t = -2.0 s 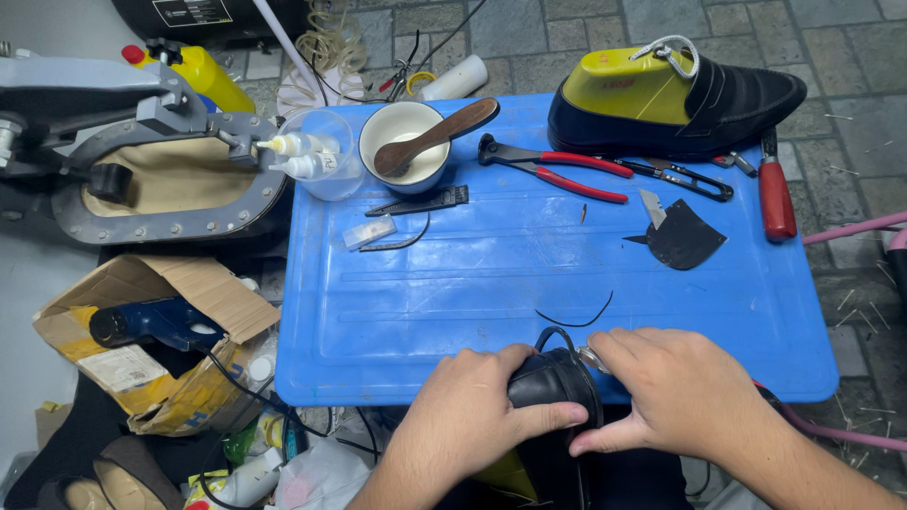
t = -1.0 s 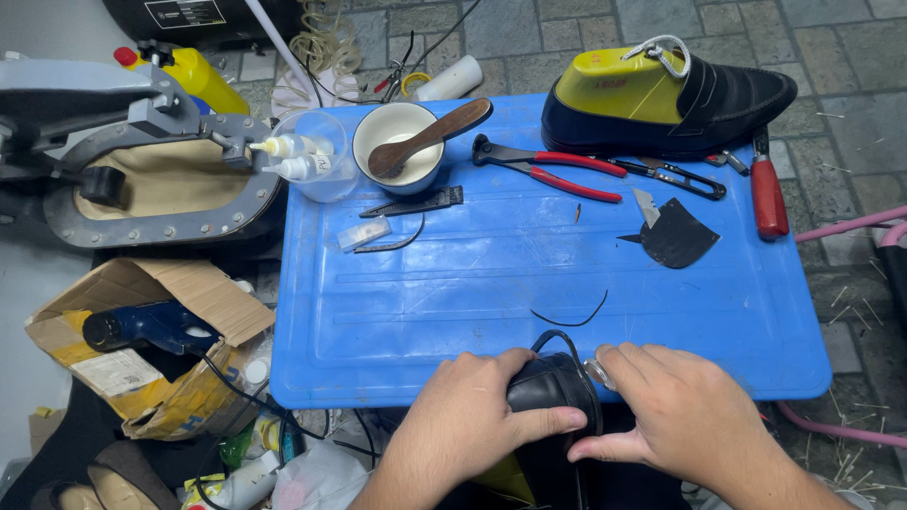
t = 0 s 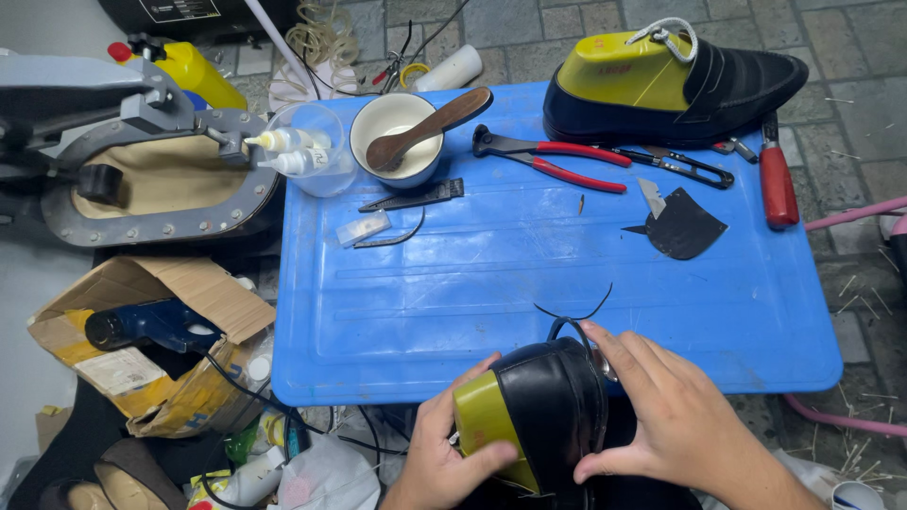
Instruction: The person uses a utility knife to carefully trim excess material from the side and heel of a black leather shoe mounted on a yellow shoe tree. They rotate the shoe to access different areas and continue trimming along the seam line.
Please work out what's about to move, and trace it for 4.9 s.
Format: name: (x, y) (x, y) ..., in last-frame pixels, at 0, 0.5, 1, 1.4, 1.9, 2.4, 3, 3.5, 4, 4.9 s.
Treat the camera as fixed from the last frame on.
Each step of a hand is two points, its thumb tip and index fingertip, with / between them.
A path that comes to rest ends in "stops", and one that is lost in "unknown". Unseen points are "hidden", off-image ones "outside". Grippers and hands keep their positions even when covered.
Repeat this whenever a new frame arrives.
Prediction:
black leather shoe on yellow last: (541, 446) (522, 413) (526, 401) (518, 405) stops
metal utility knife: (605, 366) (567, 298) (577, 298) (570, 303) (568, 305) (574, 309) (577, 314) (577, 318) stops
left hand: (514, 446)/(497, 362) (487, 351)/(467, 293) (478, 338)/(484, 289) (436, 334)/(467, 351) (443, 318)/(473, 356) (443, 317)/(472, 360) stops
right hand: (577, 480)/(588, 316) (547, 367)/(548, 271) (544, 352)/(548, 288) (539, 371)/(561, 294) (546, 373)/(572, 308) (547, 381)/(580, 316) (548, 384)/(586, 321) (546, 385)/(586, 320) (557, 419)/(571, 310) (572, 382)/(573, 305)

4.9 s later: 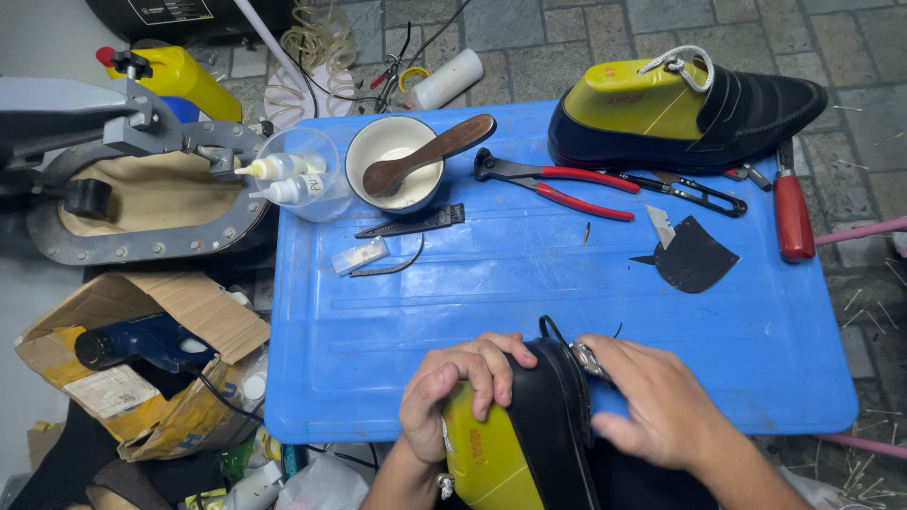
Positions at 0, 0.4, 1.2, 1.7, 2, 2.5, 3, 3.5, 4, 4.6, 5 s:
black leather shoe on yellow last: (531, 465) (536, 463) (533, 441) (528, 445) (530, 445) (531, 447) (533, 448) (532, 446) (529, 447) (533, 435) (540, 413)
metal utility knife: (590, 360) (590, 341) (582, 345) (583, 351) (584, 352) (587, 356) (588, 359) (589, 362) (588, 364) (596, 353) (595, 323)
left hand: (447, 366)/(479, 411) (436, 326)/(471, 381) (444, 337)/(468, 389) (443, 340)/(467, 394) (445, 342)/(469, 394) (446, 340)/(468, 396) (447, 341)/(469, 397) (444, 341)/(466, 396) (444, 341)/(466, 396) (443, 401)/(473, 344) (505, 401)/(458, 312)
right hand: (584, 425)/(584, 341) (573, 350)/(585, 343) (560, 333)/(589, 353) (562, 346)/(585, 355) (564, 346)/(588, 354) (564, 343)/(591, 359) (571, 344)/(597, 364) (571, 346)/(600, 366) (574, 350)/(603, 371) (590, 351)/(599, 353) (583, 327)/(600, 333)

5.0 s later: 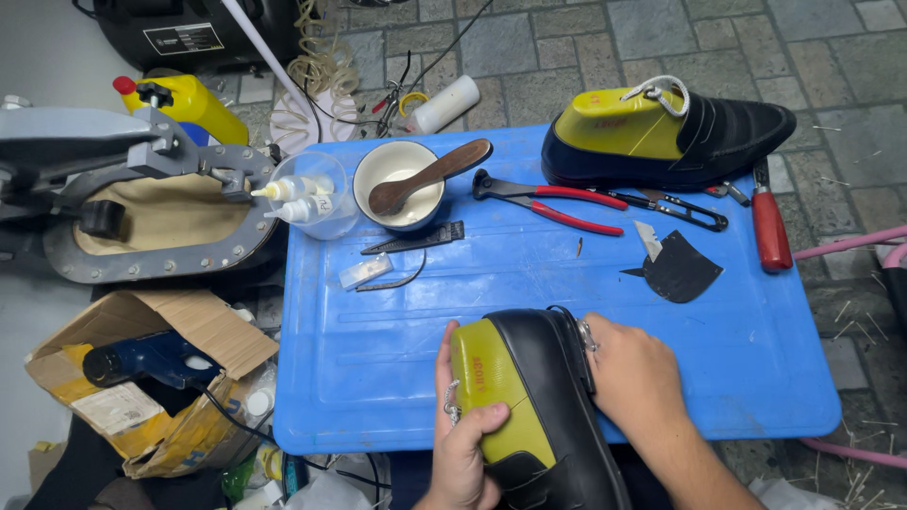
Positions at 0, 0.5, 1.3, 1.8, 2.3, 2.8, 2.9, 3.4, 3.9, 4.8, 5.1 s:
black leather shoe on yellow last: (536, 422) (552, 423) (555, 425) (554, 425) (559, 426) (558, 426) (559, 427) (558, 427) (557, 429) (535, 357) (543, 345)
metal utility knife: (588, 337) (593, 341) (594, 341) (594, 343) (600, 349) (603, 355) (604, 355) (605, 362) (609, 370) (599, 306) (606, 296)
left hand: (502, 411)/(459, 327) (443, 338)/(497, 317) (483, 306)/(498, 361) (481, 302)/(497, 360) (486, 301)/(503, 360) (488, 300)/(503, 361) (488, 301)/(503, 360) (485, 299)/(501, 359) (487, 301)/(501, 360) (531, 368)/(490, 314) (585, 383)/(464, 296)
right hand: (576, 340)/(593, 346) (580, 342)/(596, 344) (583, 339)/(603, 344) (588, 345)/(605, 346) (594, 351)/(610, 349) (599, 354)/(615, 356) (597, 351)/(615, 357) (598, 363)/(615, 360) (602, 368)/(613, 362) (594, 301)/(606, 310) (597, 294)/(611, 303)

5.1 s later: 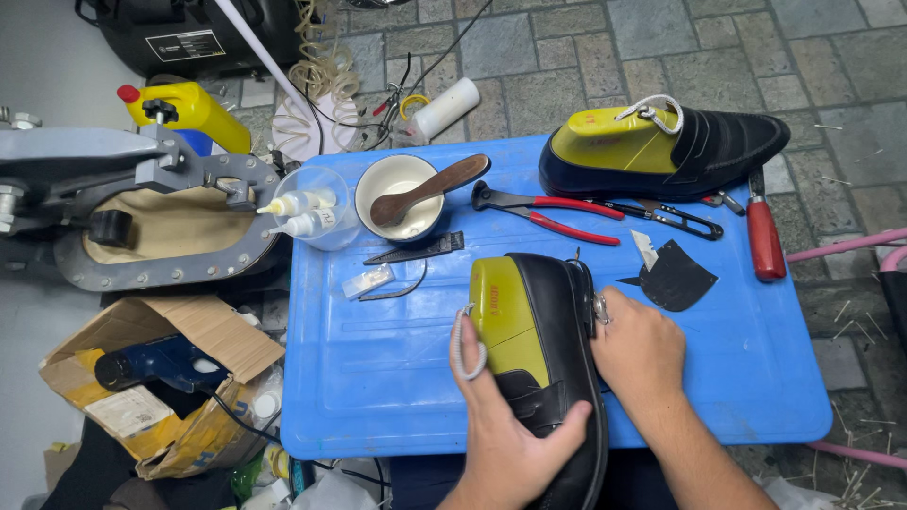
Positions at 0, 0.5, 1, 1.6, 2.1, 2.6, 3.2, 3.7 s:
metal utility knife: (601, 312) (598, 312) (604, 309) (604, 310) (605, 316) (606, 322) (608, 326) (608, 329)
left hand: (580, 404)/(462, 320) (628, 481)/(556, 384) (615, 465)/(572, 361) (609, 470)/(566, 361) stops
right hand: (593, 310)/(606, 318) (592, 312)/(603, 317) (594, 301)/(611, 315) (596, 306)/(613, 317) (598, 308)/(613, 324) (603, 316)/(615, 327) (610, 328)/(615, 329) (609, 335)/(616, 332)

